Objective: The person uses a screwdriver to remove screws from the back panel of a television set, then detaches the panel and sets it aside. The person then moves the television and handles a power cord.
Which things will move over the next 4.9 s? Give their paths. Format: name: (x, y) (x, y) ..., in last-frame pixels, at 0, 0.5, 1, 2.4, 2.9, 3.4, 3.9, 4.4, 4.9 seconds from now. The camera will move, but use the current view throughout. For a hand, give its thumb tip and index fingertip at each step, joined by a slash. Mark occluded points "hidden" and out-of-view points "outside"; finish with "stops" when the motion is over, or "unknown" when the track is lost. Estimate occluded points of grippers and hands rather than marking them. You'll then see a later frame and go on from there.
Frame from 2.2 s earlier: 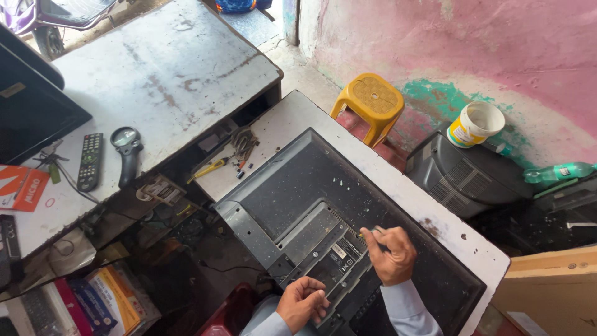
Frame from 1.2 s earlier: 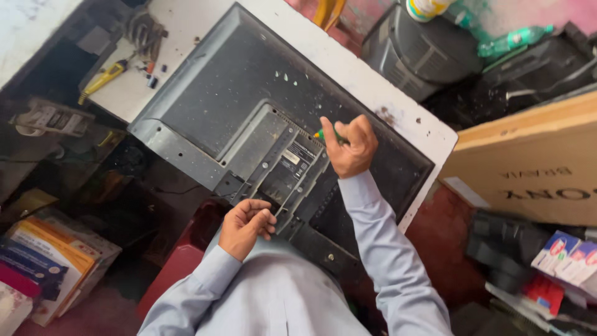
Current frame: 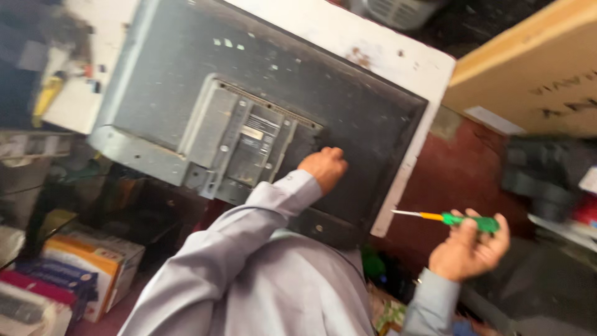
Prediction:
green-handled screwdriver: (451, 219) (382, 166) (318, 133) (215, 76) (206, 73) (193, 69) (184, 67) (192, 75) (177, 63)
left hand: (334, 172)/(336, 170) (305, 167)/(303, 166) (270, 164)/(272, 159) (158, 171)/(118, 181) (184, 178)/(188, 176) (185, 182)/(181, 180) stops
right hand: (469, 219)/(502, 217) (398, 167)/(421, 153) (332, 126)/(356, 109) (226, 84)/(221, 67) (218, 80)/(203, 59) (205, 82)/(190, 52) (195, 88)/(185, 62) (202, 93)/(198, 80) (184, 71)/(185, 59)

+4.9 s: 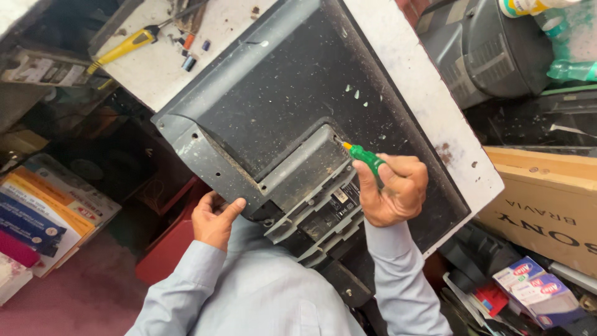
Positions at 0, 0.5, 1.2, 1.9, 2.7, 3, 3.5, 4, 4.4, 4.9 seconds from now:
green-handled screwdriver: (359, 154) (354, 158) (358, 163) (354, 165) (350, 165) (355, 158) (475, 224) (417, 232) (404, 233) (392, 312)
left hand: (242, 200)/(231, 188) (243, 197)/(231, 184) (243, 192)/(232, 180) (244, 191)/(231, 179) (244, 192)/(232, 180) (245, 191)/(230, 179) (231, 182)/(198, 176) (298, 259)/(290, 255) (354, 286)/(356, 277) (361, 292)/(364, 288)
right hand: (356, 160)/(380, 166) (357, 162)/(376, 173) (362, 161)/(383, 174) (353, 166)/(373, 180) (353, 159)/(376, 177) (345, 152)/(377, 150) (462, 221)/(485, 206) (407, 231)/(411, 226) (397, 230)/(401, 235) (376, 309)/(378, 307)

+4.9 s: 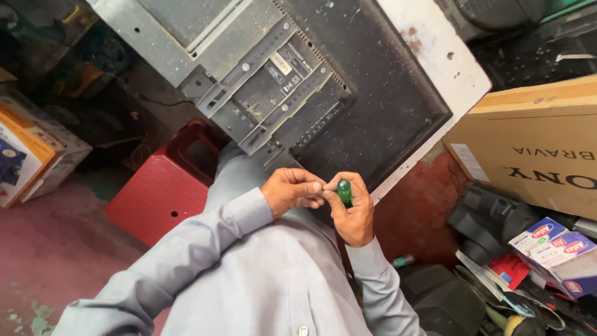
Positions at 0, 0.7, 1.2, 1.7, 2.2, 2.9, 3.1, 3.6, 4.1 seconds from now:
green-handled screwdriver: (344, 191) (363, 205) (357, 202) (345, 196) (321, 193) (284, 169) (281, 169) (263, 165) (264, 164)
left hand: (316, 185)/(322, 186) (309, 185)/(312, 185) (302, 180)/(305, 181) (293, 179)/(296, 179) (280, 177)/(284, 178) (252, 173)/(254, 166) (255, 167)/(255, 155) (258, 158)/(251, 145) (259, 154)/(252, 142)
right hand: (325, 188)/(327, 188) (365, 207)/(384, 196) (356, 204)/(377, 195) (345, 197)/(368, 189) (313, 193)/(350, 178) (281, 172)/(292, 160) (277, 171)/(286, 162) (258, 179)/(267, 153) (279, 174)/(275, 158)

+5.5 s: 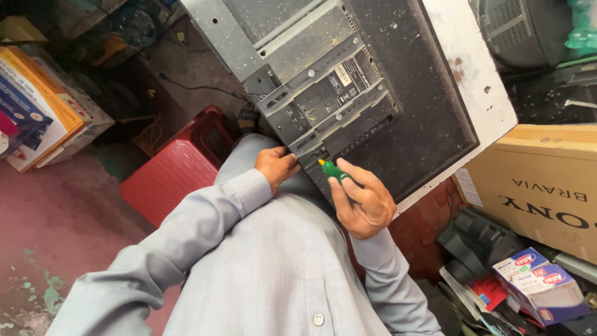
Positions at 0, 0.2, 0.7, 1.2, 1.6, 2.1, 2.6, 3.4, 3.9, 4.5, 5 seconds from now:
green-handled screwdriver: (332, 170) (335, 167) (336, 170) (334, 166) (340, 170) (334, 168) (335, 177) (333, 166) (305, 106) outside hidden
left hand: (296, 155)/(301, 152) (296, 155)/(300, 152) (295, 155)/(297, 151) (294, 154)/(296, 149) (294, 152)/(293, 147) (293, 153)/(293, 149) (286, 152)/(282, 146) (277, 136)/(274, 126) (293, 130)/(304, 114) outside (217, 94)/(221, 71)
right hand: (330, 178)/(346, 181) (332, 178)/(350, 181) (335, 170)/(354, 180) (334, 172)/(346, 174) (334, 169)/(354, 180) (335, 173)/(349, 178) (332, 178)/(346, 182) (333, 170)/(347, 176) (320, 88)/(351, 82) (309, 94)/(316, 90) (328, 128)/(323, 118)

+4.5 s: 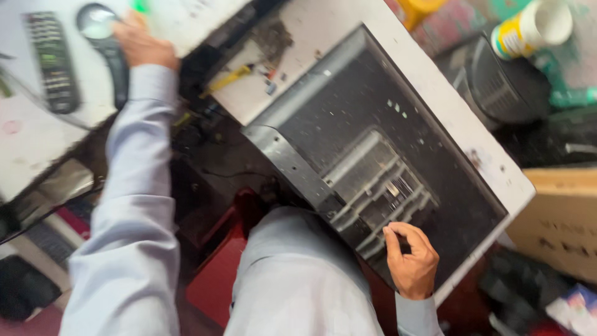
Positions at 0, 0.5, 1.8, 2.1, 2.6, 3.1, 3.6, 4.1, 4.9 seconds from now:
black power cord: (233, 174) (233, 174) (361, 221) (397, 155) (411, 172) (423, 216) (387, 238) (346, 252) (350, 266)
left hand: (148, 38)/(135, 15) (285, 207)/(286, 189) (324, 180)/(328, 183) (348, 190)/(344, 163) (355, 185)/(363, 171) (335, 227)/(345, 220) (343, 292)/(370, 283) (333, 291)/(352, 282) (327, 253)/(324, 247)
right hand: (389, 229)/(393, 225) (408, 253)/(403, 246) (403, 242)/(391, 243) (429, 172)/(423, 174) (434, 186)/(432, 186) (406, 247)/(418, 234) (341, 280)/(347, 262) (332, 297)/(330, 285) (373, 301)/(367, 294)

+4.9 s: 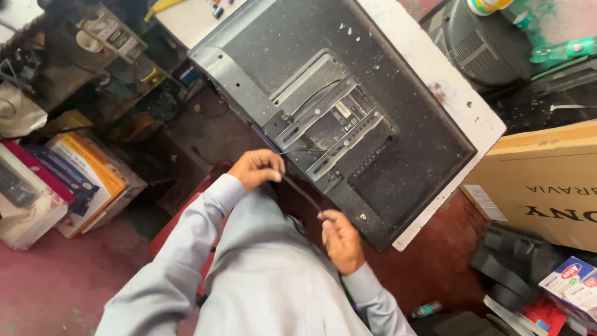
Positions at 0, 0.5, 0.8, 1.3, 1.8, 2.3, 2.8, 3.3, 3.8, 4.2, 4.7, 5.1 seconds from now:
black power cord: (300, 190) (309, 95) (329, 82) (351, 91) (323, 89) (302, 120) (295, 140) (290, 105) (325, 90) (342, 88) (326, 92) (321, 92)
left hand: (278, 179)/(274, 172) (272, 114)/(266, 117) (293, 100)/(289, 98) (293, 103)/(295, 96) (285, 106)/(289, 97) (283, 209)/(306, 201) (290, 179)/(287, 175) (256, 129)/(258, 137) (274, 141)/(273, 131) (282, 146)/(284, 136) stops
right hand: (324, 225)/(319, 219) (340, 87)/(350, 89) (363, 71)/(376, 76) (381, 103)/(381, 100) (364, 149)/(379, 130) (292, 219)/(294, 201) (300, 227)/(296, 212) (309, 91)/(309, 88) (357, 69)/(365, 64) (376, 89)/(376, 88) (386, 127)/(386, 118) (349, 184)/(359, 167)

